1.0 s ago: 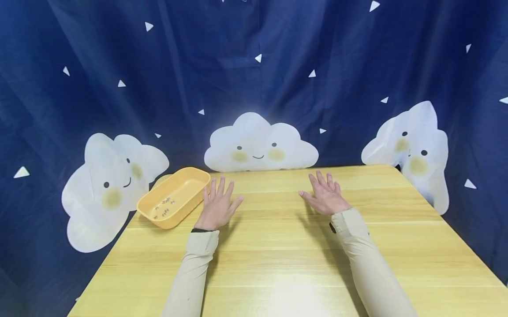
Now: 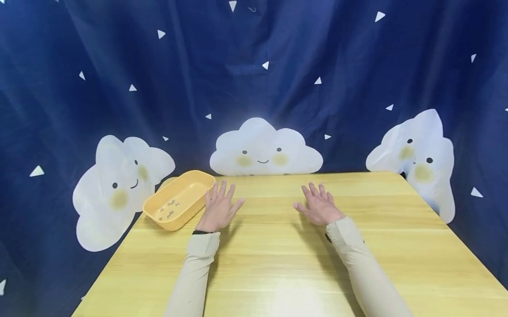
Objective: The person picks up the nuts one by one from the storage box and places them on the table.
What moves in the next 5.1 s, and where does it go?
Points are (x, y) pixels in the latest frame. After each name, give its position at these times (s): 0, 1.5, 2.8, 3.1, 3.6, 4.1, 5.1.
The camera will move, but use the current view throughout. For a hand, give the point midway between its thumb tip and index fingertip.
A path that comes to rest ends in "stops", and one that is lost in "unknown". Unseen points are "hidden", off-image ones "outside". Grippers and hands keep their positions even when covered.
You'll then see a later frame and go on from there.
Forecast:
yellow plastic storage box: (180, 201) (183, 201) (182, 202) (182, 202) (182, 200) (185, 200) (192, 201)
left hand: (236, 192) (149, 201) (147, 208) (147, 208) (148, 209) (150, 214) (161, 212)
right hand: (298, 195) (232, 188) (212, 182) (211, 182) (215, 179) (215, 180) (224, 184)

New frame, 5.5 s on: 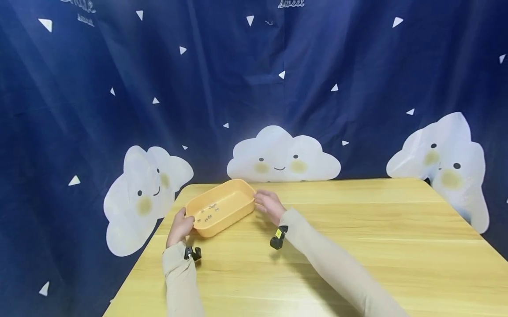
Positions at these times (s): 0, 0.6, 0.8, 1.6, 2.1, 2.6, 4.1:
yellow plastic storage box: (221, 208) (239, 208) (245, 209) (253, 209) (261, 210) (268, 212) (280, 214)
left hand: (185, 214) (204, 209) (211, 208) (220, 209) (227, 207) (233, 207) (241, 201)
right hand: (254, 194) (273, 202) (281, 203) (287, 199) (295, 200) (302, 204) (311, 202)

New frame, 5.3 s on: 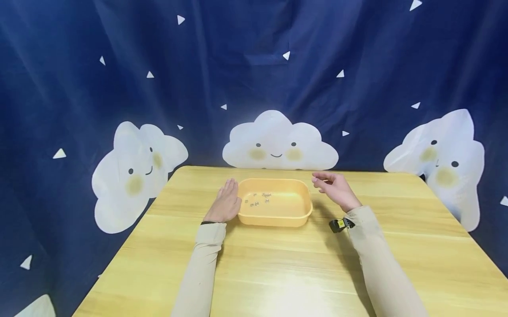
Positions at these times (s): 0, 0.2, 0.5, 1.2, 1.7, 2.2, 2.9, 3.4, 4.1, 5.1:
right hand: (311, 177) (305, 174) (287, 166) (256, 186) (251, 198) (243, 205) (244, 207) (248, 208) (252, 204) (264, 200)

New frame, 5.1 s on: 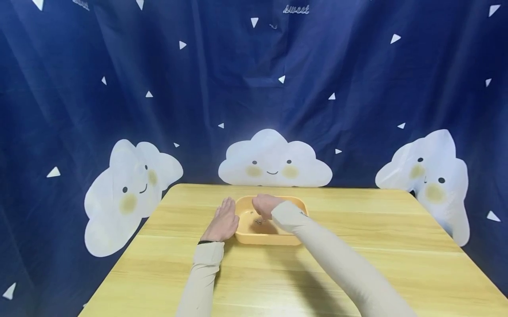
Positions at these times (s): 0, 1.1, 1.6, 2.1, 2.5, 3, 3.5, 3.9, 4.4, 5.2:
right hand: (261, 216) (280, 209) (290, 205) (301, 204) (312, 204) (321, 215) (318, 223) (314, 225) stops

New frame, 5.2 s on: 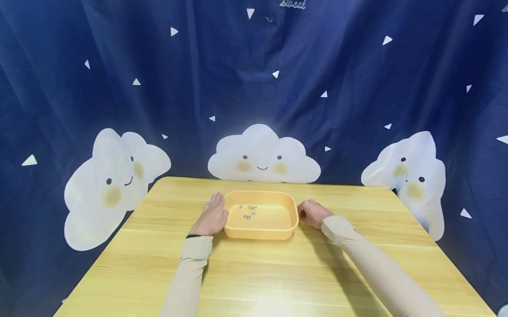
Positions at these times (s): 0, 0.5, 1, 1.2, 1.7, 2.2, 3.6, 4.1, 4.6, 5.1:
right hand: (303, 219) (302, 219) (302, 219) (301, 219) (302, 219) (302, 219) (300, 192) (275, 197) (262, 210) (248, 218)

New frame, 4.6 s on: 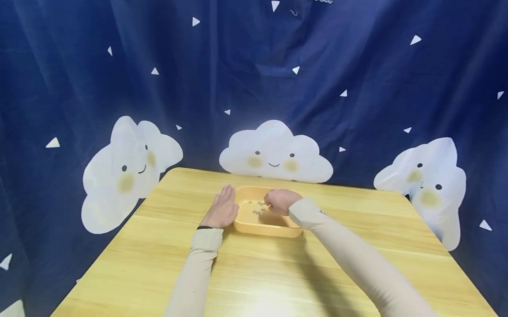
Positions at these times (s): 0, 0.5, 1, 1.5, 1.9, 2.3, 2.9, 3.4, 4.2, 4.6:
right hand: (273, 207) (258, 214) (258, 215) (256, 214) (256, 214) (254, 214) (254, 218) stops

